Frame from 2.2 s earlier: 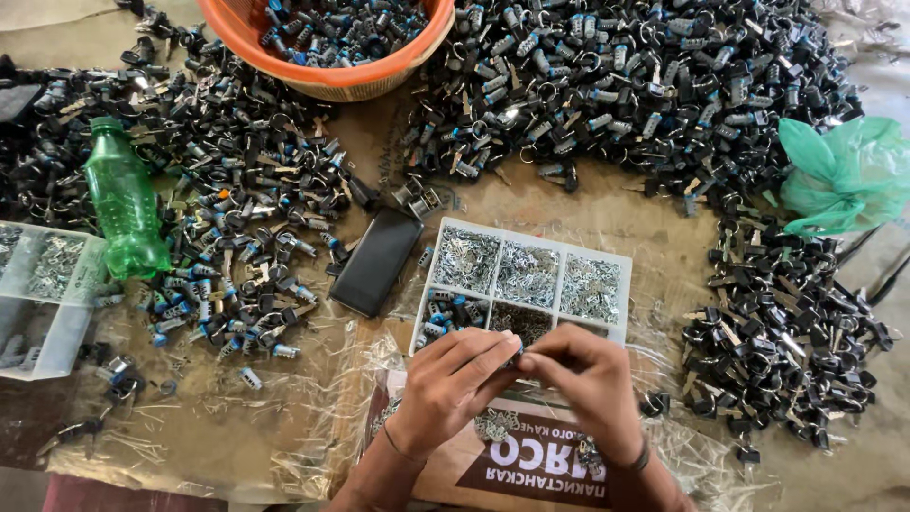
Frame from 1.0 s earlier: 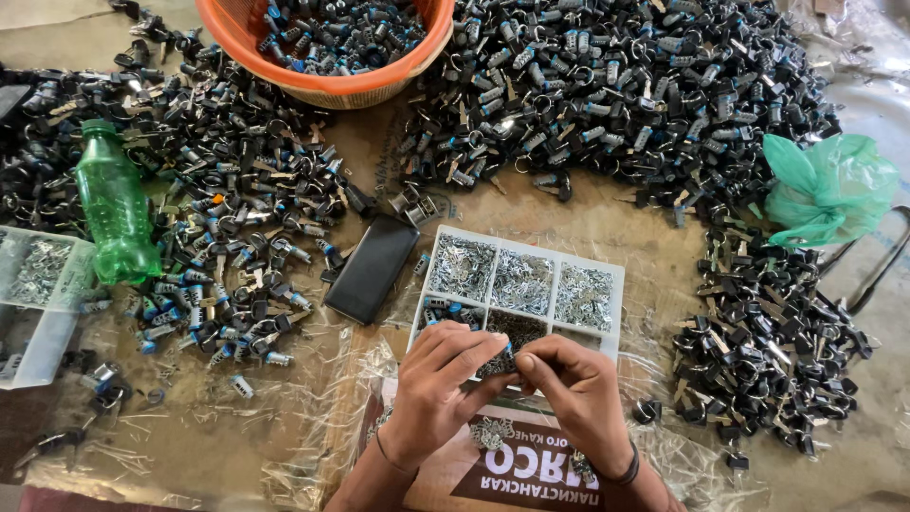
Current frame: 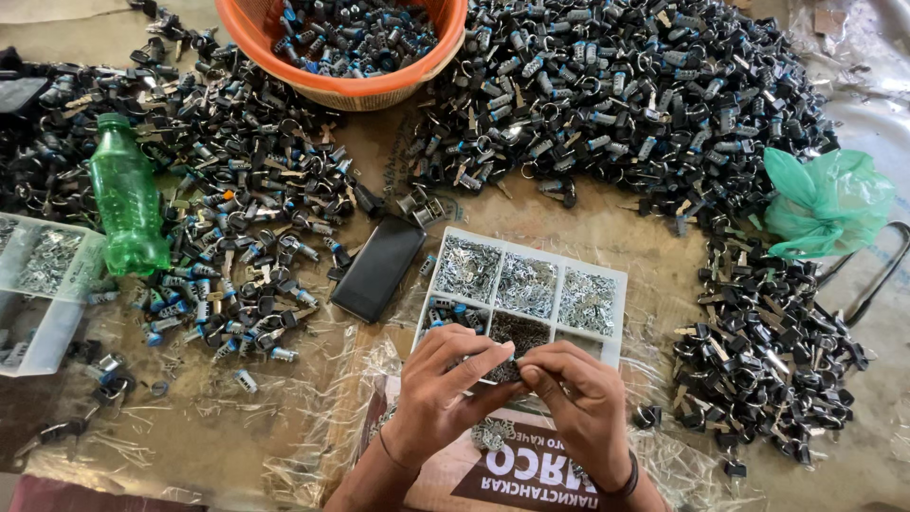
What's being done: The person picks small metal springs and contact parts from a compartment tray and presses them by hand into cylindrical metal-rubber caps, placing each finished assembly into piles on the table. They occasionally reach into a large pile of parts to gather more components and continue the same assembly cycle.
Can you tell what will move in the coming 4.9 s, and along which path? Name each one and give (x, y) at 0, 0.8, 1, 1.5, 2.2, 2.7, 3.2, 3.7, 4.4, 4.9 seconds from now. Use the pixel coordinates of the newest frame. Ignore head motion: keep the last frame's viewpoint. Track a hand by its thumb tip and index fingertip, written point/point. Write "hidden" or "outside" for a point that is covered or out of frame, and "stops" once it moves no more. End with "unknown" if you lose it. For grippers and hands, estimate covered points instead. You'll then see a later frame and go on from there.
metal lock cylinder with blue cap: (510, 367) (514, 366) (516, 362) (510, 367) (509, 358) (507, 359) (506, 361) (505, 357) (506, 366) outside
left hand: (516, 387)/(507, 346) (518, 384)/(515, 341) (519, 380)/(512, 340) (518, 386)/(515, 347) (513, 377)/(504, 339) (510, 376)/(503, 338) (507, 376)/(505, 340) (506, 370)/(506, 335) (513, 384)/(499, 348) outside/(517, 511)
right hand: (526, 371)/(522, 362) (524, 346)/(527, 334) (533, 355)/(534, 355) (520, 371)/(529, 363) (514, 349)/(519, 335) (520, 360)/(522, 358) (513, 360)/(516, 355) (513, 353)/(519, 346) (529, 381)/(535, 360) outside

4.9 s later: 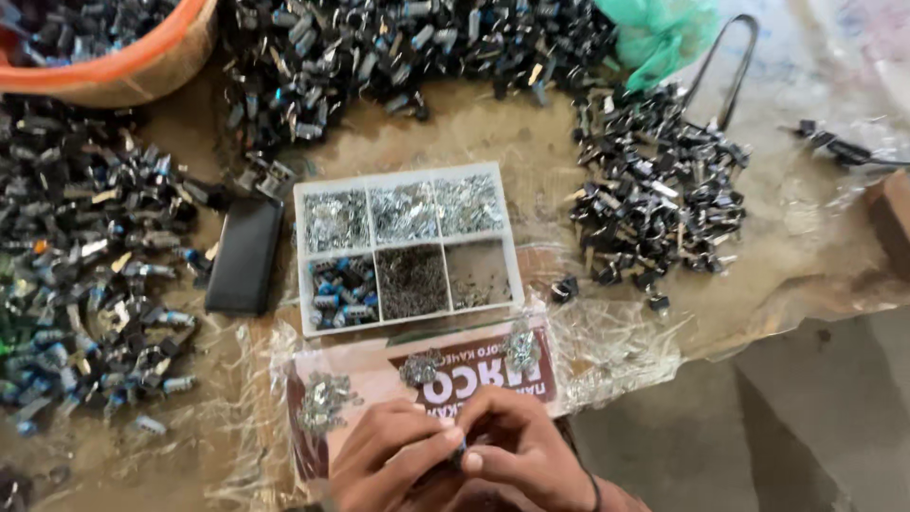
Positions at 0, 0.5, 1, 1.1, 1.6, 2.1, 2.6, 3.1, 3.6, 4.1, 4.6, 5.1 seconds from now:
metal lock cylinder with blue cap: (458, 449) (403, 461) (464, 455) (476, 454) (478, 447) (486, 451) (485, 456) (485, 455) (477, 450) (487, 450) stops
left hand: (468, 466)/(452, 430) (425, 476)/(389, 444) (479, 473)/(454, 435) (487, 474)/(467, 434) (486, 464)/(469, 427) (495, 473)/(477, 430) (492, 476)/(473, 434) (490, 475)/(475, 436) (487, 476)/(468, 434) (496, 474)/(478, 434) (491, 474)/(471, 436) (498, 477)/(478, 436)
right hand: (468, 459)/(462, 436) (514, 429)/(526, 399) (506, 432)/(529, 381) (511, 425)/(517, 405) (504, 420)/(514, 377) (521, 475)/(513, 457) (497, 485)/(509, 470) (489, 476)/(498, 450) (496, 431)/(508, 381) (527, 443)/(528, 434) (517, 456)/(515, 452) (518, 452)/(514, 449)

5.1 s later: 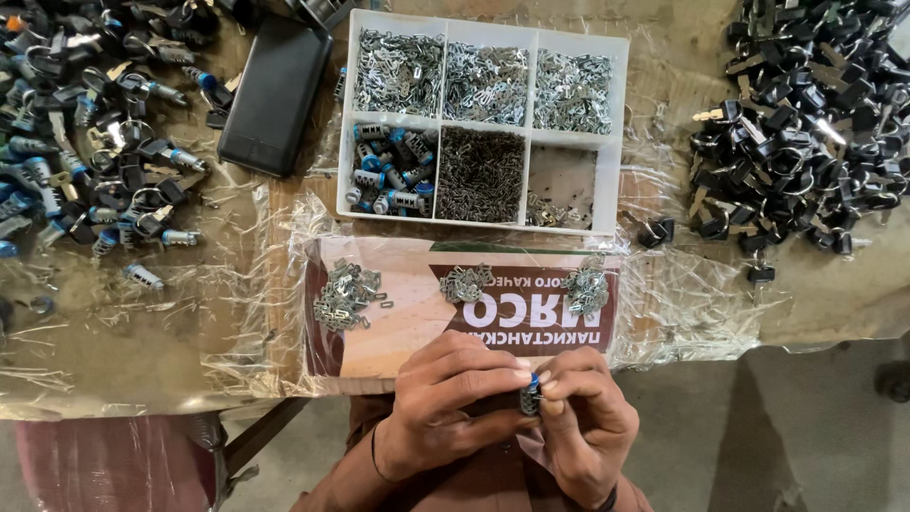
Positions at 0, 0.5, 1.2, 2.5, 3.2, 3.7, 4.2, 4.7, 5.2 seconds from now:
metal lock cylinder with blue cap: (529, 394) (515, 395) (460, 372) (520, 388) (518, 394) (530, 403) stops
left hand: (528, 417)/(521, 371) (518, 416)/(508, 375) (472, 399)/(448, 357) (518, 413)/(514, 371) (523, 419)/(514, 371) (524, 424)/(523, 380) (530, 434)/(530, 387) (521, 424)/(531, 384) (526, 419)/(536, 384)
right hand: (549, 394)/(546, 391) (525, 395)/(530, 378) (506, 361)/(523, 325) (531, 401)/(533, 391) (544, 384)/(579, 356) (539, 420)/(561, 410) (546, 405)/(561, 403) stops

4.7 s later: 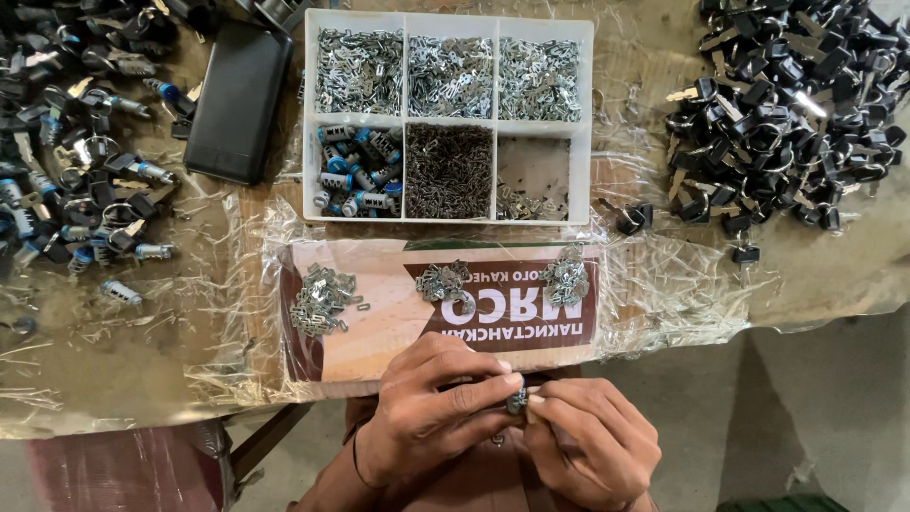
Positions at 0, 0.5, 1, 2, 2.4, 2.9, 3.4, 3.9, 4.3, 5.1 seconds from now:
metal lock cylinder with blue cap: (516, 398) (519, 395) (513, 396) (509, 400) (512, 389) (513, 404) (514, 407) (497, 410) (267, 389) (447, 389)
left hand: (508, 418)/(514, 378) (513, 413)/(518, 378) (516, 423)/(507, 377) (510, 422)/(500, 377) (509, 411)/(500, 372) (512, 428)/(503, 381) (514, 434)/(505, 385) (496, 437)/(484, 385) (304, 408)/(236, 377) (458, 408)/(431, 370)
right hand: (533, 398)/(544, 393) (537, 399)/(544, 392) (553, 352)/(590, 309) (510, 416)/(535, 400) (518, 411)/(522, 402) (535, 401)/(535, 384) (534, 394)/(534, 384) (524, 394)/(517, 382) (420, 360)/(414, 321) (487, 413)/(505, 396)

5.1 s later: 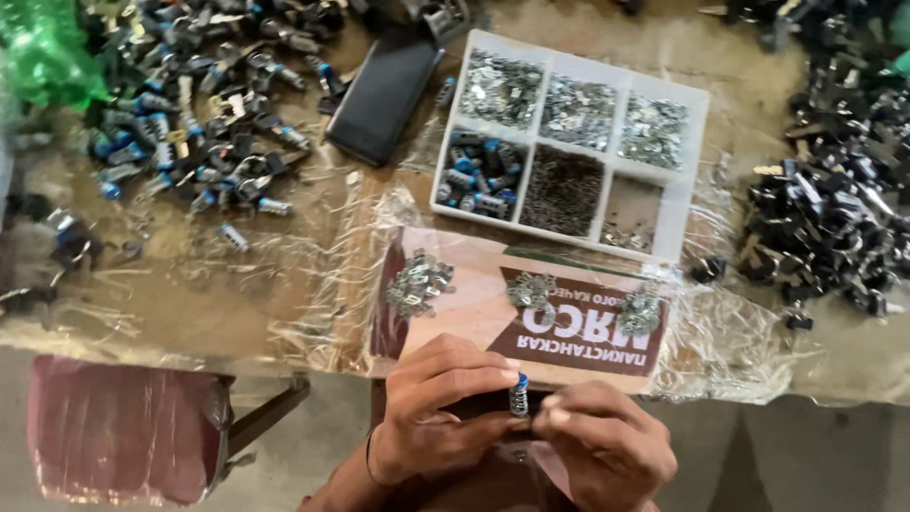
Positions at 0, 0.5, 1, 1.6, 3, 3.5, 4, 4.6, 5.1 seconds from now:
metal lock cylinder with blue cap: (519, 395) (530, 402) (546, 391) (572, 401) (563, 395) (535, 388) hidden hidden hidden
black-headed keys on a ring: (707, 269) (707, 269) (707, 269) (707, 269) (590, 387) (578, 387) hidden hidden hidden
black-headed keys on a ring: hidden hidden hidden hidden hidden hidden hidden (819, 38) (696, 326)
left hand: (522, 417)/(512, 374) (530, 424)/(520, 378) (540, 405)/(538, 372) (553, 407)/(573, 383) (543, 400)/(566, 384) (537, 400)/(531, 372) (485, 337)/(464, 313) (448, 310)/(431, 296) (543, 335)/(538, 308)
right hand: (534, 430)/(557, 417) (536, 435)/(555, 419) (560, 395)/(576, 384) (591, 391)/(590, 383) (588, 402)/(598, 389) (570, 392)/(567, 374) (724, 239)/(725, 180) (777, 54)/(782, 54) (671, 332)/(662, 316)

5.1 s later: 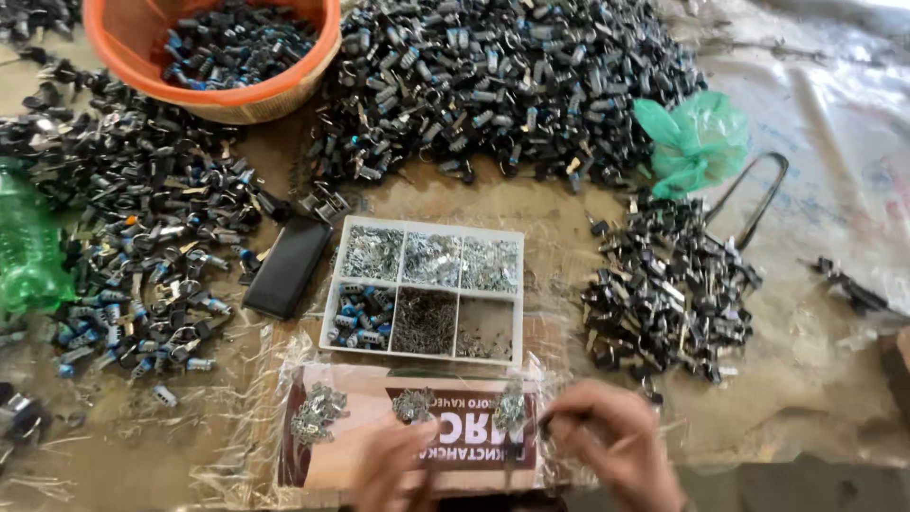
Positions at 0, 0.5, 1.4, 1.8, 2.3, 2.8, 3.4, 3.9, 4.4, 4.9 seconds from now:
black-headed keys on a ring: (555, 420) (553, 454) (593, 366) (574, 363) stops
metal lock cylinder with blue cap: hidden hidden hidden hidden (450, 379) (412, 322) (427, 316) (425, 322) (425, 319) (424, 327)
left hand: (451, 446)/(438, 422) (506, 467)/(506, 437) (381, 297)/(384, 286) (386, 309)/(386, 283) (460, 410)/(451, 393) (414, 337)/(403, 303) (430, 332)/(416, 298) (430, 336)/(414, 305) (431, 334)/(411, 303) (434, 341)/(412, 311)
right hand: (557, 426)/(547, 412) (573, 449)/(569, 430) (586, 360)/(594, 347) (573, 362)/(584, 349) (471, 386)/(463, 372) (449, 317)/(452, 304) (448, 312)/(447, 302) (446, 315)/(448, 304) (449, 309)/(451, 301) (446, 326)/(447, 329)

